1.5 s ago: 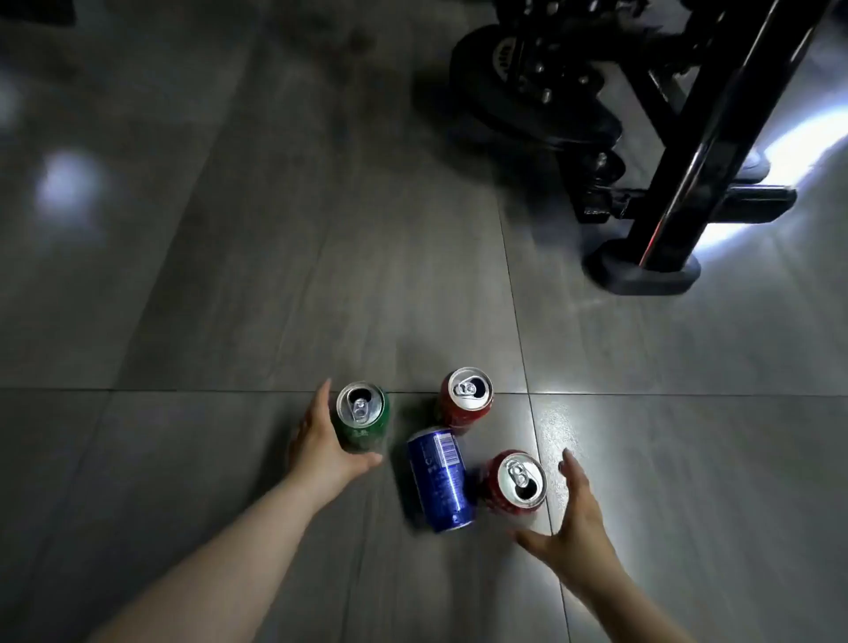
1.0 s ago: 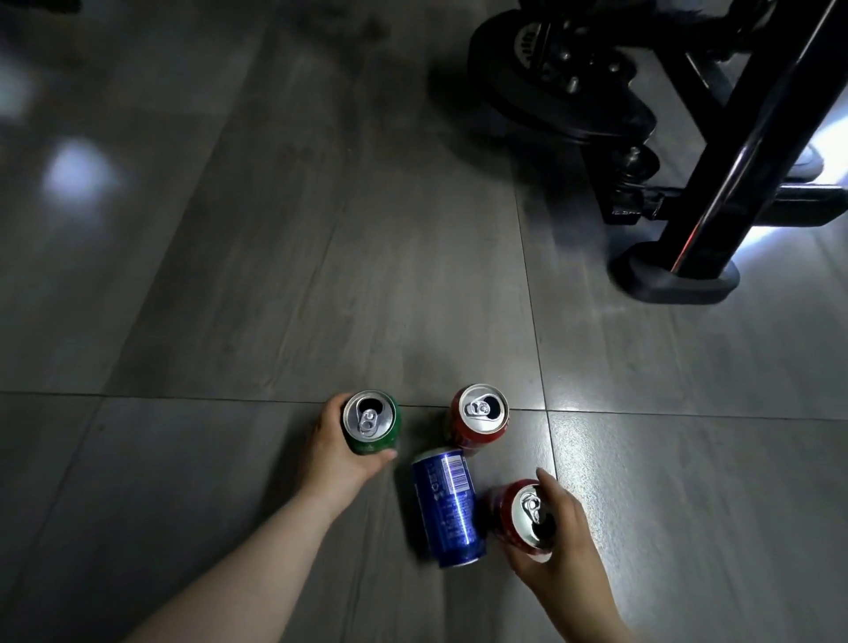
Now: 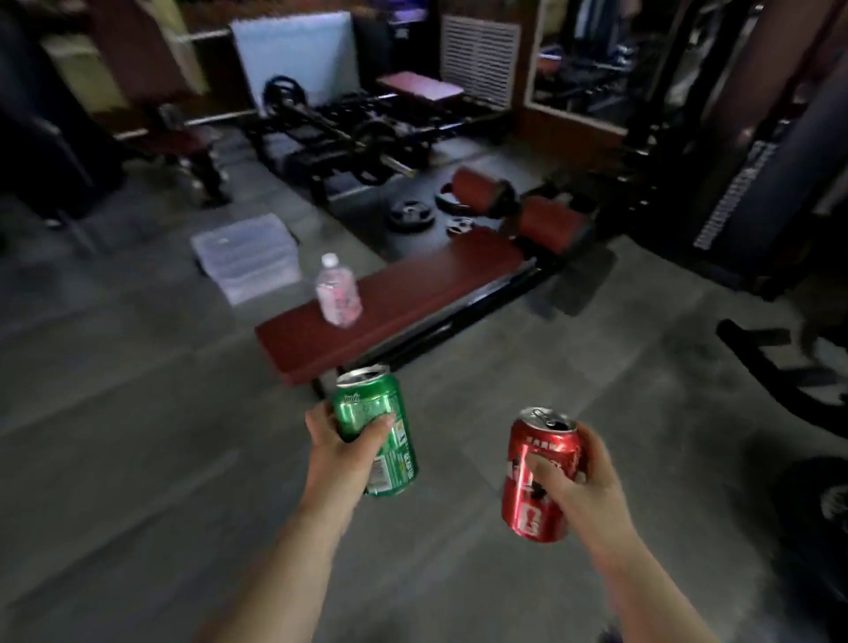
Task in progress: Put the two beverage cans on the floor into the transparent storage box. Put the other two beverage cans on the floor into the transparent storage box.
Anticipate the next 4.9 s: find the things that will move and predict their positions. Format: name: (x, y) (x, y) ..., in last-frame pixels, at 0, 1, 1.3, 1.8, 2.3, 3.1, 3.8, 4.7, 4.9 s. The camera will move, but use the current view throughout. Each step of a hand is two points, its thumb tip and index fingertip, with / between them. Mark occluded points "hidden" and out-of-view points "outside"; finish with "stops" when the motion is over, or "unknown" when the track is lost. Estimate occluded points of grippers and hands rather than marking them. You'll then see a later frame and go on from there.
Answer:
green soda can: (376, 431) (36, 279) (75, 229) (178, 220) (228, 279) (219, 267) stops
red cola can: (541, 475) (140, 260) (156, 218) (207, 216) (248, 274) (240, 283) stops
left hand: (387, 415)/(356, 409) (36, 269)/(31, 270) (80, 219)/(78, 231) (179, 213)/(176, 218) (231, 273)/(220, 280) (221, 262)/(215, 266) (187, 146)/(175, 142) (191, 357)/(176, 355) (308, 430)/(304, 437)
right hand: (522, 469)/(549, 426) (122, 250)/(148, 245) (141, 210)/(165, 210) (200, 211)/(211, 209) (237, 269)/(249, 271) (233, 264)/(243, 266) (196, 153)/(185, 146) (79, 448)/(80, 433) (229, 520)/(240, 515)

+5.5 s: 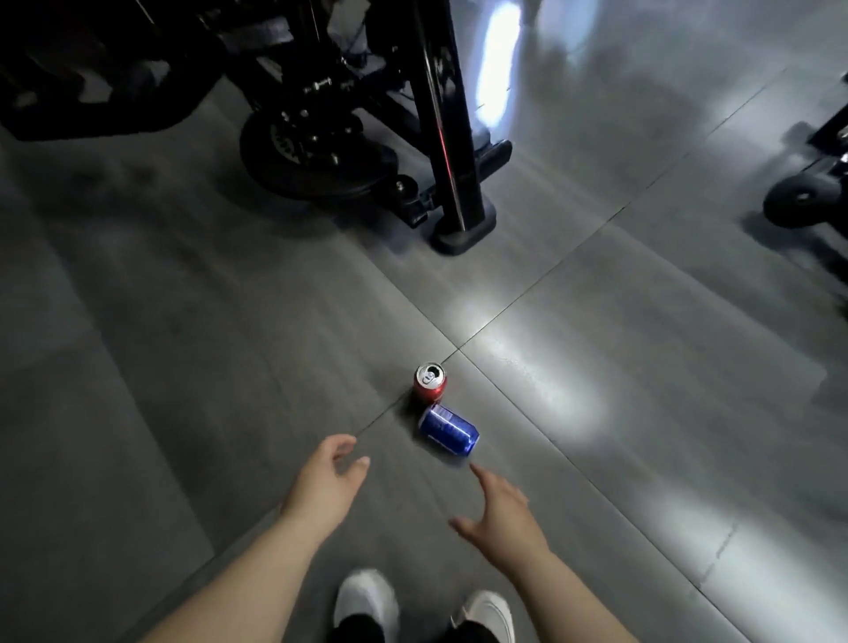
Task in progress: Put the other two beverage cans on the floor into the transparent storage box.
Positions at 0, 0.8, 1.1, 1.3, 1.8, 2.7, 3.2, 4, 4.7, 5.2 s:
red cola can: (429, 383) (430, 379) (376, 364) (267, 342) hidden hidden hidden hidden hidden hidden
blue Pepsi can: (449, 430) (443, 429) (448, 399) (400, 349) hidden hidden hidden hidden hidden hidden
left hand: (364, 457)/(351, 435) (436, 392)/(426, 351) (388, 367)/(347, 340) (282, 340)/(212, 323) unknown
right hand: (446, 509)/(467, 447) (446, 446)/(455, 420) (443, 430)/(452, 391) (394, 393)/(406, 341) unknown

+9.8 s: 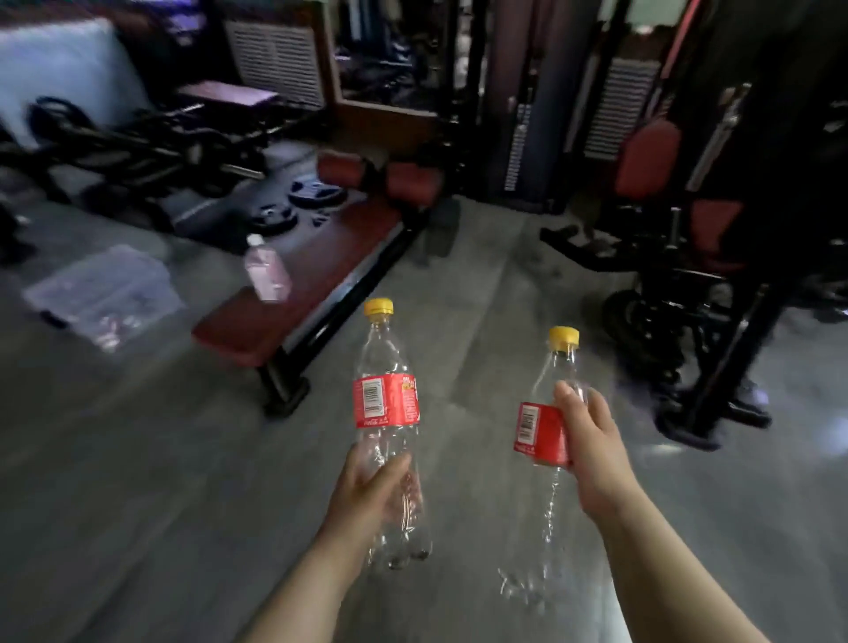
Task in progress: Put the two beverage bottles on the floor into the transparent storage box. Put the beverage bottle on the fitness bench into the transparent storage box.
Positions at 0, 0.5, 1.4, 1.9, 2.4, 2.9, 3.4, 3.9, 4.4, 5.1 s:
clear cola bottle with yellow cap and red label: (390, 431) outside outside (24, 268) (87, 317) (87, 322) stops
clear cola bottle with yellow cap and red label: (543, 464) (127, 294) (2, 196) (49, 238) (97, 301) (103, 308) stops
left hand: (410, 457)/(407, 444) outside/(16, 350) outside (27, 261)/(17, 264) (85, 312)/(71, 317) (83, 318)/(62, 317) (52, 284)/(54, 285) (43, 201)/(39, 194) (153, 245)/(173, 236) (233, 266)/(250, 258)
right hand: (556, 384)/(550, 388) (116, 250)/(118, 249) outside/(16, 180) (41, 235)/(52, 232) (88, 299)/(96, 297) (91, 303)/(104, 300) (89, 276)/(92, 278) (82, 195)/(84, 198) (163, 212)/(161, 196) (243, 242)/(254, 235)

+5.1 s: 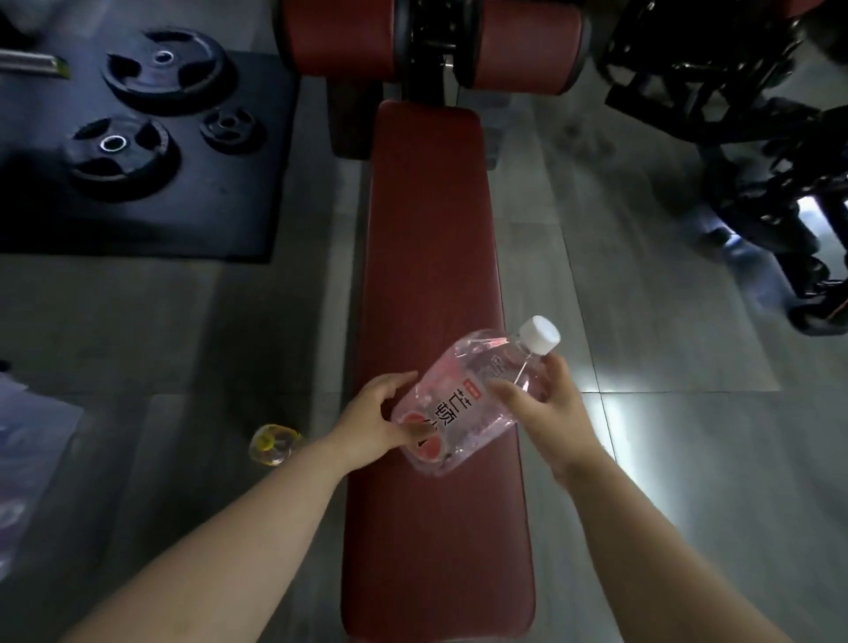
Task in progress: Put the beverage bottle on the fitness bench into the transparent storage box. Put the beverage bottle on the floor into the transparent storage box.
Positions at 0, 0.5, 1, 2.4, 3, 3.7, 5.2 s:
large pink-labelled bottle with white cap: (470, 398) (86, 388) outside outside stops
iced tea bottle with orange-yellow label: (274, 445) (274, 445) (274, 445) (274, 445) (274, 445) (266, 441) outside
left hand: (436, 429)/(416, 368) outside outside outside (147, 454)/(144, 450) (250, 457)/(259, 420) outside
right hand: (479, 382)/(502, 350) outside outside outside (187, 408)/(183, 392) (240, 463)/(253, 431) outside

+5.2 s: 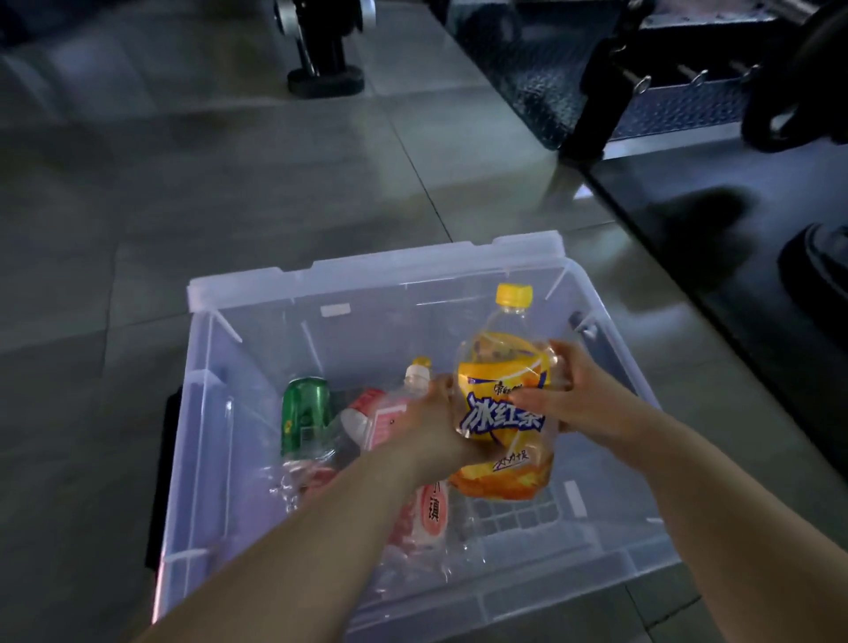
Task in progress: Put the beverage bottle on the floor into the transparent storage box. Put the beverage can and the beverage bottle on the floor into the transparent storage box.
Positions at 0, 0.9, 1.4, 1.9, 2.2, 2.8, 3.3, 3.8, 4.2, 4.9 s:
iced tea bottle with orange-yellow label: (505, 404) (493, 439) (493, 439) hidden hidden hidden hidden hidden hidden hidden
left hand: (508, 449)/(494, 397) (405, 402)/(413, 382) unknown
right hand: (504, 400)/(523, 354) (495, 380)/(493, 374) unknown

